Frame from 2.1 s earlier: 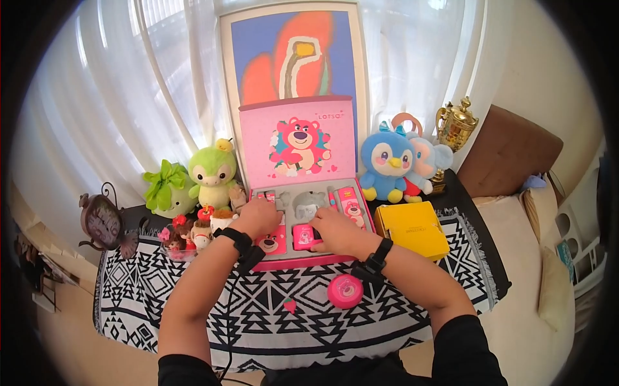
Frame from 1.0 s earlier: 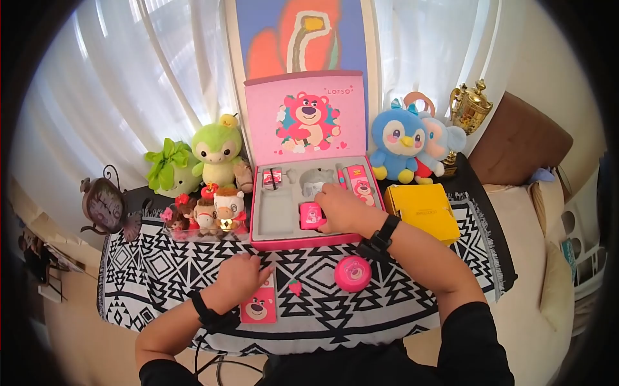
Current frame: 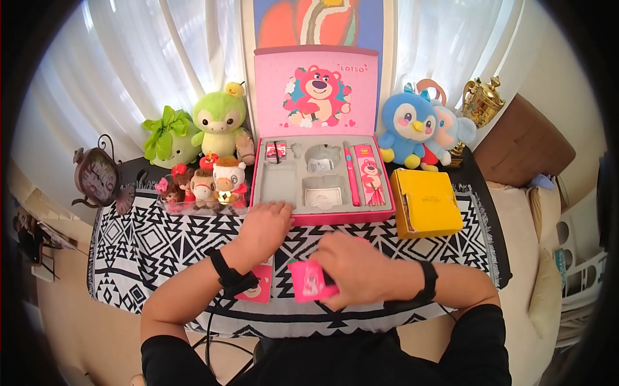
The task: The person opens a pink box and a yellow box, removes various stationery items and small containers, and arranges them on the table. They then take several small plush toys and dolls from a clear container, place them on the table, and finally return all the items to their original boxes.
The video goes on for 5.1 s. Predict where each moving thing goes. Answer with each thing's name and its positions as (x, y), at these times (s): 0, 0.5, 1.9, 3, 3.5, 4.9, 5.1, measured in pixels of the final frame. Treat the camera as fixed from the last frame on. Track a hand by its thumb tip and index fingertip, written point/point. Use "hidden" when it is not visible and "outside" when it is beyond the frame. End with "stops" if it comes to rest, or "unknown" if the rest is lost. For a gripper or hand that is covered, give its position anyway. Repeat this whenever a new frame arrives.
pink boxy pencil sharpener: (312, 281) (320, 295) stops
thick pink pen: (351, 175) (351, 175) (369, 177) (380, 270) stops
long pink Lotso pencil carton: (369, 175) (369, 175) (369, 175) (364, 171) (360, 168) (316, 222) (319, 244)
left hand: (289, 222)/(288, 209) (292, 222)/(290, 207) (316, 223)/(319, 206) (317, 219)/(318, 218) (319, 220)/(323, 213) (290, 229)/(294, 213) (299, 254)/(298, 234)
right hand: (329, 294)/(316, 258) (336, 259)/(339, 239) (389, 203)/(387, 191) (370, 179)/(378, 175) (371, 173)/(378, 164) (405, 267)/(411, 264) (406, 266)/(412, 263)

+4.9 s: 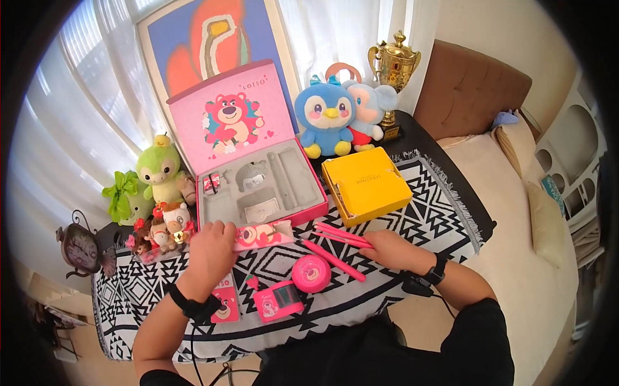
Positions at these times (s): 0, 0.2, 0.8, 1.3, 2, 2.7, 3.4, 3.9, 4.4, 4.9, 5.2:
long pink Lotso pencil carton: (259, 235) (271, 255) (275, 255) hidden hidden hidden hidden hidden hidden hidden hidden
bunch of pink pencils: (343, 235) (342, 239) (346, 244) (374, 245) stops
yellow cardboard box: (366, 184) (366, 184) (366, 184) (366, 185) (377, 181) (380, 181) (403, 187) stops
pale yellow patterned pack: hidden hidden hidden hidden hidden hidden (424, 205) (425, 204) (432, 202) (433, 227) (431, 227)
left hand: (233, 249)/(230, 234) (251, 269)/(245, 252) (257, 278)/(256, 254) (338, 221)/(331, 204) (357, 192)/(351, 193) (358, 157)/(348, 161) (354, 151)/(344, 152) (395, 214)/(399, 190) (391, 213)/(403, 203) stops
right hand: (359, 253)/(366, 249) (360, 252)/(367, 247) (381, 259)/(379, 245) (397, 180)/(399, 177) (407, 181)/(405, 184) (413, 198)/(407, 191) (450, 208)/(446, 204) (432, 214)/(437, 202) (434, 209)/(437, 196) (430, 238)/(432, 223) (422, 239)/(421, 222)

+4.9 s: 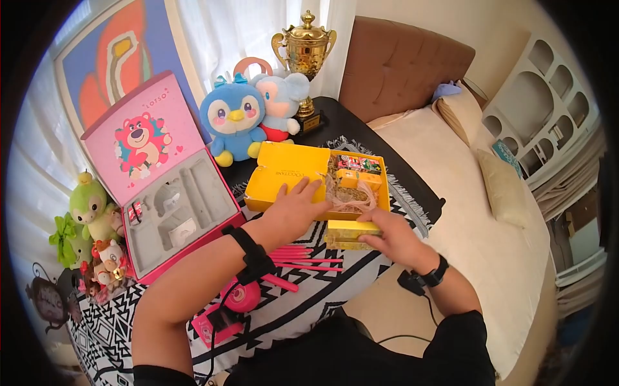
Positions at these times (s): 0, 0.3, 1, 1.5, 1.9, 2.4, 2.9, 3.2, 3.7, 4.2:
small orange-yellow carton: (358, 179) (358, 179) (355, 177) (353, 180) (356, 166) (350, 174) (280, 230) (285, 233) stops
small multicolored carton: (359, 164) (359, 164) (359, 164) (359, 164) (359, 164) (359, 164) (359, 164) (349, 165) (355, 166) (367, 153)
left hand: (307, 214)/(326, 204) (310, 214)/(327, 204) (307, 216)/(325, 206) (307, 216)/(325, 207) (307, 217)/(326, 206) (307, 213)/(323, 198) (274, 201)/(277, 187) (282, 204)/(277, 186) (289, 211)/(279, 188) (287, 211)/(278, 189)
right hand: (362, 237)/(362, 220) (353, 238)/(350, 220) (371, 186)/(370, 179) (364, 187)/(366, 177) (372, 180)/(374, 168) (364, 196)/(365, 175) (303, 240)/(297, 227) (355, 182)/(355, 174) (366, 180)/(366, 161) (371, 176)/(378, 157)

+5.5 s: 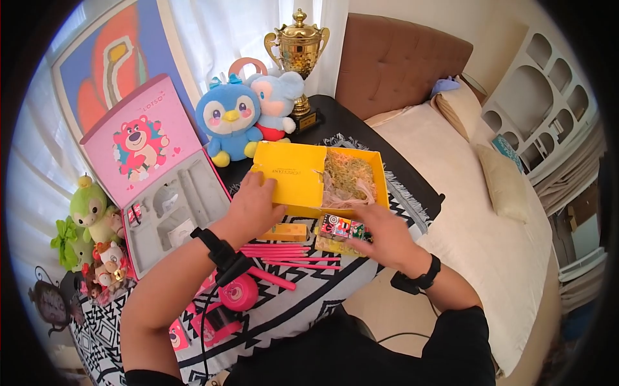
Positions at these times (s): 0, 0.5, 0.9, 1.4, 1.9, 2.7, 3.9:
yellow cardboard box: (321, 180) (320, 180) (320, 178) (302, 170) stops
small clear case of eraser refills: (133, 213) (133, 213) (133, 213) (136, 212) (138, 211) hidden (172, 279)
black elastic band: (134, 214) (134, 214) (134, 214) hidden hidden hidden (146, 278)
left hand: (280, 209)/(271, 186) (260, 187)/(255, 170) (265, 188)/(262, 170) (139, 217)/(139, 211) (134, 220)/(136, 215) (132, 212)/(134, 213) (137, 286)/(135, 274)
right hand: (352, 238)/(356, 207) (372, 190)/(371, 188) (371, 188)/(368, 182) (301, 226)/(292, 211) (222, 228)/(215, 223) (220, 227)/(216, 223) (158, 272)/(161, 274)

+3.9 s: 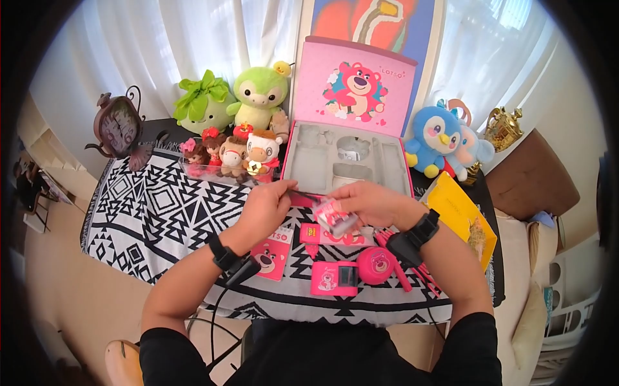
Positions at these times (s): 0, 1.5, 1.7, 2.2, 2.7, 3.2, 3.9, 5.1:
small clear case of eraser refills: (336, 216) (268, 225) (270, 222) (269, 225) (268, 226) (269, 228) (273, 228) (264, 224)
small white eraser refill stick: hidden hidden hidden hidden hidden hidden (270, 224) (286, 249)
left hand: (287, 194)/(292, 183) (256, 238)/(264, 216) (256, 234)/(264, 212) (258, 228)/(264, 218) (260, 230)/(265, 221) (261, 230)/(264, 224) (262, 229)/(264, 222) (252, 231)/(251, 226)
right hand: (333, 201)/(323, 204) (286, 220)/(284, 216) (299, 224)/(297, 219) (281, 230)/(284, 224) (276, 231)/(279, 223) (271, 229)/(272, 224) (275, 224)/(276, 220) (275, 231)/(277, 226)

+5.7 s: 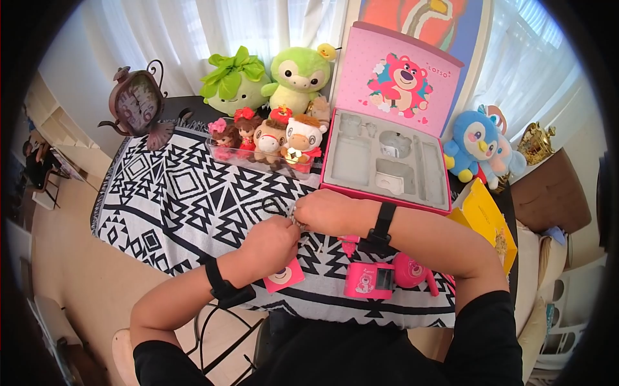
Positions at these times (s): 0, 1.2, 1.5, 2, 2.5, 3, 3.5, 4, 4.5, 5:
white plush cow with gold ornament: (303, 142) (303, 142) (303, 142) (303, 142) (303, 142) (303, 142) (303, 142) (300, 142) (308, 124) (302, 110)
brown plush horse with red hat: (270, 140) (270, 140) (270, 140) (270, 140) (270, 140) (270, 140) (270, 140) (277, 132) (274, 117) (254, 105)
left hand: (291, 244)/(292, 239) (289, 227)/(288, 223) (291, 225)/(291, 222) (293, 225)/(295, 219) (294, 227)/(294, 222) (296, 242)/(296, 238) (292, 215)/(289, 212) (277, 148)/(269, 120) (278, 132)/(265, 98) (261, 121)/(248, 94)
right hand: (309, 228)/(309, 221) (320, 220)/(325, 217) (317, 223)/(322, 219) (314, 225)/(318, 220) (313, 224)/(316, 220) (313, 230)/(316, 224) (318, 188)/(317, 172) (301, 153)/(306, 121) (309, 140)/(315, 99) (300, 131)/(309, 81)

